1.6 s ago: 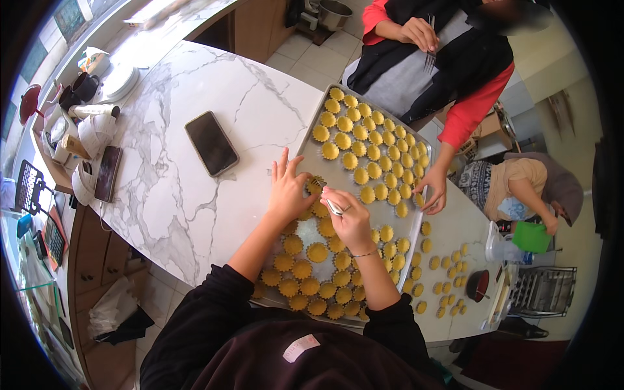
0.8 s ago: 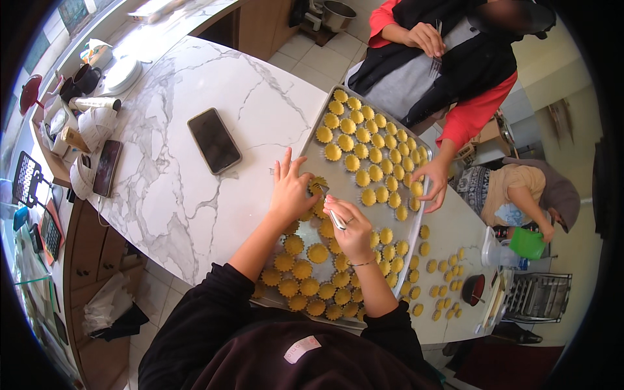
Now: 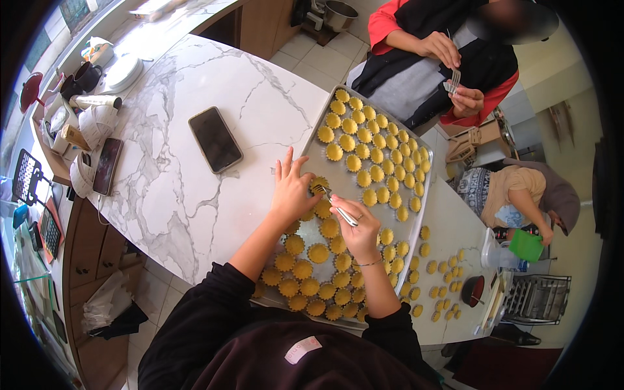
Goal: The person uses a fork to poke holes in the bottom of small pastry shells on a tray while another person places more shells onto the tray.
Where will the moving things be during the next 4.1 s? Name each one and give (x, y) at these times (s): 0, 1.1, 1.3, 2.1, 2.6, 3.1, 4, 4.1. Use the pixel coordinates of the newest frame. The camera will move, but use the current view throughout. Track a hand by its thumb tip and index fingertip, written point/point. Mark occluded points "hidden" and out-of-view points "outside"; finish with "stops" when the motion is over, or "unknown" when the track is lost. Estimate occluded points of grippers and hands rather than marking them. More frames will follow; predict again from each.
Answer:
metal fork with white handle: (336, 204) (383, 224) (386, 227) (372, 208) (353, 201) (346, 200) (346, 204) (348, 205)
yellow pastry shell in fluted tin: (334, 152) (333, 151) (334, 152) (332, 181) stops
left hand: (318, 196)/(313, 180) (327, 164)/(327, 141) (328, 163)/(332, 143) (331, 197)/(328, 173) stops
right hand: (334, 209)/(335, 201) (384, 229)/(390, 220) (385, 232)/(392, 224) (374, 214)/(379, 206) (349, 203)/(350, 195) (342, 201)/(342, 194) stops

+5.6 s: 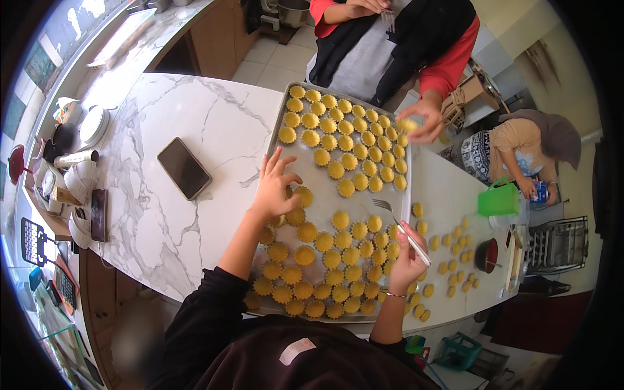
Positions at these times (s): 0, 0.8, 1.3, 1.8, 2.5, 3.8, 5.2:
metal fork with white handle: (402, 229) (400, 241) (355, 215) (343, 215) (346, 217) (335, 221) (395, 240)
yellow pastry shell in fluted tin: (345, 188) (342, 194) (323, 198) (323, 198) (324, 197) (325, 196) (317, 197)
left hand: (296, 198)/(300, 184) (338, 203)/(337, 185) (321, 212)/(317, 191) (321, 210)/(315, 192) (322, 207)/(316, 192) (321, 207)/(317, 193) (358, 195)/(355, 174)
right hand: (402, 234)/(407, 226) (400, 244)/(404, 238) (352, 218)/(357, 213) (340, 217)/(341, 213) (342, 219)/(341, 215) (333, 221)/(333, 218) (394, 243)/(400, 240)

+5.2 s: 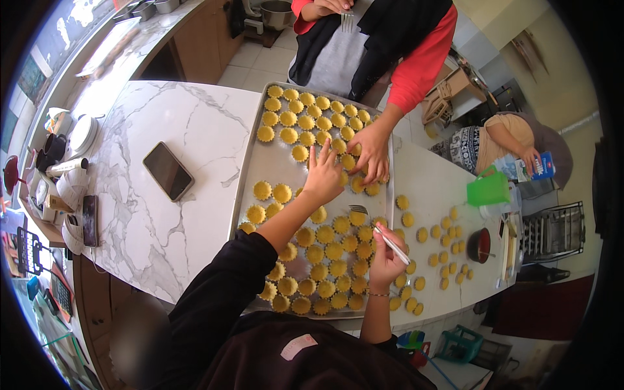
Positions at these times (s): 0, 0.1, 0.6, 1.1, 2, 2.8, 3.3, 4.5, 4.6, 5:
metal fork with white handle: (378, 232) (378, 232) (360, 211) (349, 211) (346, 213) (346, 215) (370, 215) (380, 228) (380, 228) (356, 216)
yellow pastry shell in fluted tin: (342, 178) (341, 184) (337, 194) stops
yellow pastry shell in fluted tin: (300, 153) (300, 153) (300, 153) (300, 153) (300, 153) (300, 153) (300, 153) (302, 156) (302, 156) (296, 182)
left hand: (341, 190)/(337, 170) (339, 196)/(336, 174) (332, 208)/(330, 184) (334, 205)/(332, 188) (333, 205)/(331, 188) (331, 205)/(330, 190) (332, 206)/(330, 189) (304, 166)/(292, 153) (303, 168)/(292, 156) (297, 193)/(285, 184)
right hand: (378, 235)/(382, 232) (377, 234)/(382, 231) (355, 211)/(358, 207) (347, 211)/(345, 205) (344, 215)/(342, 209) (345, 216)/(343, 211) (366, 216)/(368, 209) (380, 229)/(382, 222) (379, 229)/(381, 222) (353, 218)/(355, 209)

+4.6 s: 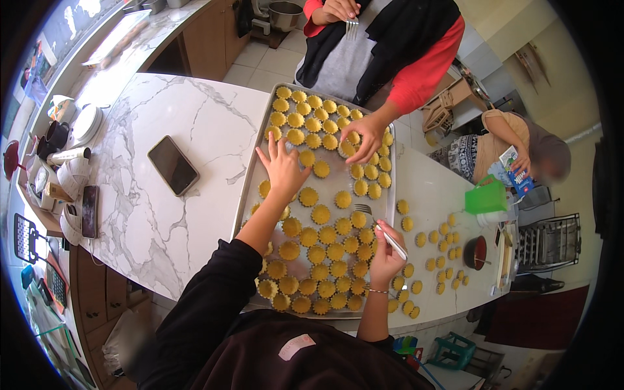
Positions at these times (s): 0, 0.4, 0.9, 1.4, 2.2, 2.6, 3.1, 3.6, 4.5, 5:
metal fork with white handle: (381, 230) (359, 217) (317, 202) (309, 201) (307, 207) (317, 206) (305, 209) (373, 213) (341, 209) (335, 210)
yellow pastry shell in fluted tin: (306, 157) (299, 182) (300, 185) (299, 185) (298, 186) (299, 185) (299, 185) (306, 190) stops
yellow pastry shell in fluted tin: (272, 133) (272, 133) (272, 133) (272, 133) (272, 133) (272, 133) (272, 133) (272, 133) (272, 134) (273, 153)
left hand: (306, 169)/(295, 156) (299, 193)/(288, 184) (298, 196)/(289, 186) (299, 195)/(288, 187) (301, 195)/(289, 187) (298, 195)/(290, 186) (297, 195)/(289, 184) (303, 203)/(296, 187) (276, 151)/(266, 129) (277, 162)/(266, 146)
right hand: (380, 231)/(382, 225) (355, 219)/(358, 211) (313, 203)/(313, 195) (307, 202)/(303, 195) (306, 207)/(300, 199) (314, 208)/(310, 198) (305, 210)/(299, 202) (367, 212)/(370, 204) (338, 211)/(337, 203) (331, 210)/(330, 202)

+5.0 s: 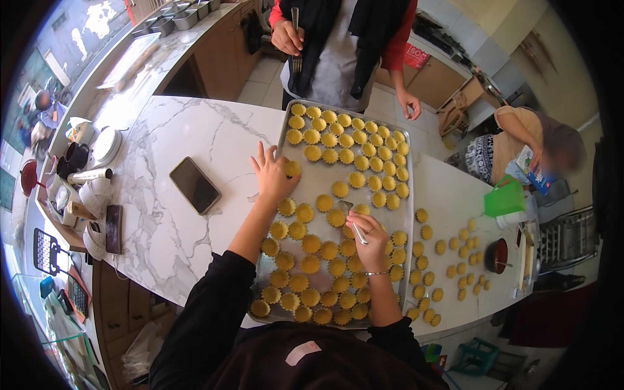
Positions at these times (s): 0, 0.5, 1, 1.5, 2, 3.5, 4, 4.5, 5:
metal fork with white handle: (354, 223) (326, 210) (311, 211) (319, 211) (310, 214) (444, 225) (455, 315) (464, 352) (450, 361)
yellow pastry shell in fluted tin: (293, 170) (299, 191) (300, 193) (301, 192) (301, 192) (299, 191) (303, 200) stops
left hand: (297, 178)/(286, 163) (303, 200)/(292, 183) (304, 202)/(294, 187) (304, 202)/(296, 188) (304, 201)/(295, 187) (303, 200)/(295, 185) (290, 201)/(272, 177) (281, 312)/(277, 298) (283, 302)/(271, 286)
right hand: (351, 223)/(349, 215) (321, 211)/(322, 203) (307, 213)/(305, 205) (314, 213)/(311, 206) (310, 217)/(304, 210) (435, 224)/(444, 217) (452, 316)/(460, 312) (464, 352)/(474, 344) (451, 361)/(459, 355)

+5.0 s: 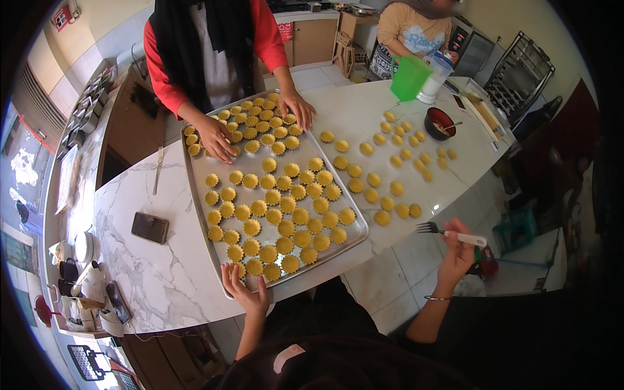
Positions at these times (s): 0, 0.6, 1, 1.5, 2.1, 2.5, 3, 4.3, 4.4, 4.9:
metal fork with white handle: (450, 234) (458, 222) (440, 205) (434, 192) (426, 196) (419, 193) (417, 194) (418, 189) stops
left hand: (258, 276)/(235, 266) (243, 273)/(220, 265) (299, 268)/(279, 257) (267, 282)/(247, 279) (307, 259)/(290, 252) (307, 257)/(291, 248) (316, 253)/(313, 247) (291, 256)/(279, 251) (270, 269)/(255, 267) (249, 299)/(234, 302)
right hand: (451, 233)/(456, 222) (468, 220)/(470, 217) (452, 207)/(448, 207) (448, 194)/(444, 192) (439, 202)/(440, 199) (434, 204)/(432, 201) (430, 203)/(431, 198) (394, 185)/(392, 175) (374, 187)/(370, 179) (341, 187)/(335, 179)

